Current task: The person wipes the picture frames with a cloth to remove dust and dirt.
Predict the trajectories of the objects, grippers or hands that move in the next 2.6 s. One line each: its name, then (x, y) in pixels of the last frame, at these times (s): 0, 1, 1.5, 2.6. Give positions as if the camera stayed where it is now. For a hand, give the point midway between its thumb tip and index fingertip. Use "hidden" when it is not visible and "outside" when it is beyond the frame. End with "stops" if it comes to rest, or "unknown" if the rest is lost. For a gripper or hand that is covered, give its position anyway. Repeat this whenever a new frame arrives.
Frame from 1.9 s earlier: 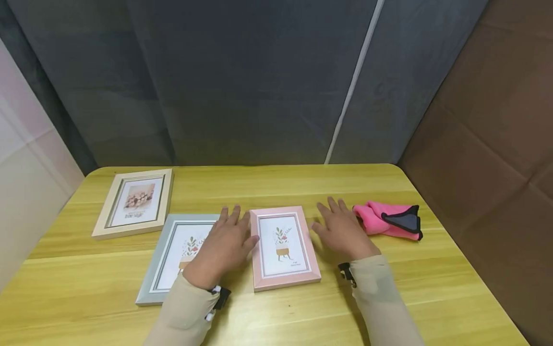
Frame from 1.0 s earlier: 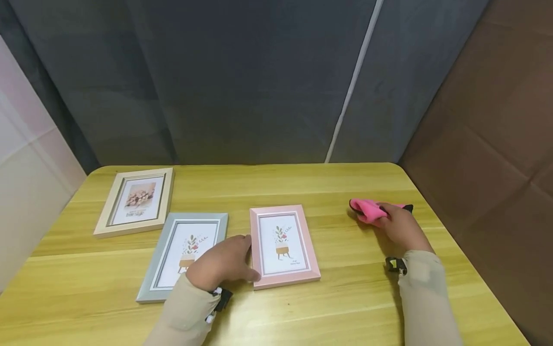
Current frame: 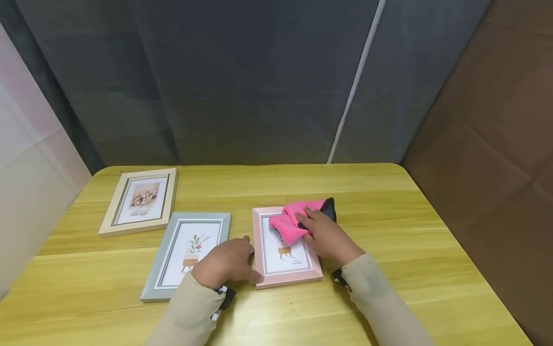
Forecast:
pink and black cloth: (297, 220) (297, 219) (301, 247) (298, 247)
right hand: (286, 224) (286, 224) (293, 252) (289, 252)

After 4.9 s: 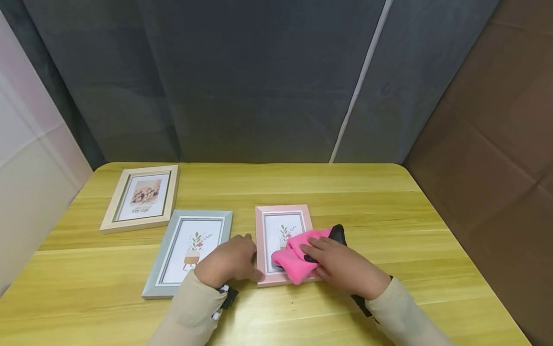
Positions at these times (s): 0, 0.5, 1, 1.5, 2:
pink and black cloth: (302, 252) (296, 218) (282, 209) (262, 212) (294, 207)
right hand: (295, 257) (285, 220) (271, 209) (254, 210) (285, 205)

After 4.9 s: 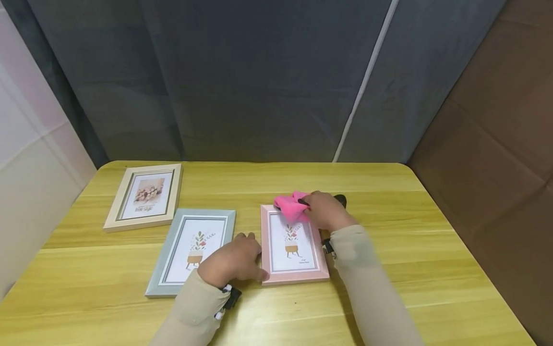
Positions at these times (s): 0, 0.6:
pink and black cloth: (298, 206) (265, 211)
right hand: (289, 206) (257, 209)

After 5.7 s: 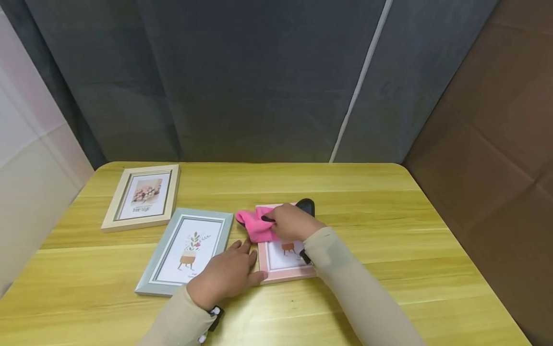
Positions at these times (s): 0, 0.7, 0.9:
pink and black cloth: (263, 222) (267, 245) (267, 248)
right hand: (256, 222) (263, 257) (267, 260)

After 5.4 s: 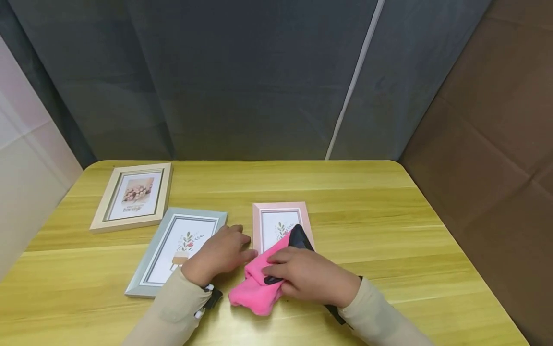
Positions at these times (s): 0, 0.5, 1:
pink and black cloth: (264, 276) (291, 266) (344, 200)
right hand: (260, 276) (290, 269) (335, 204)

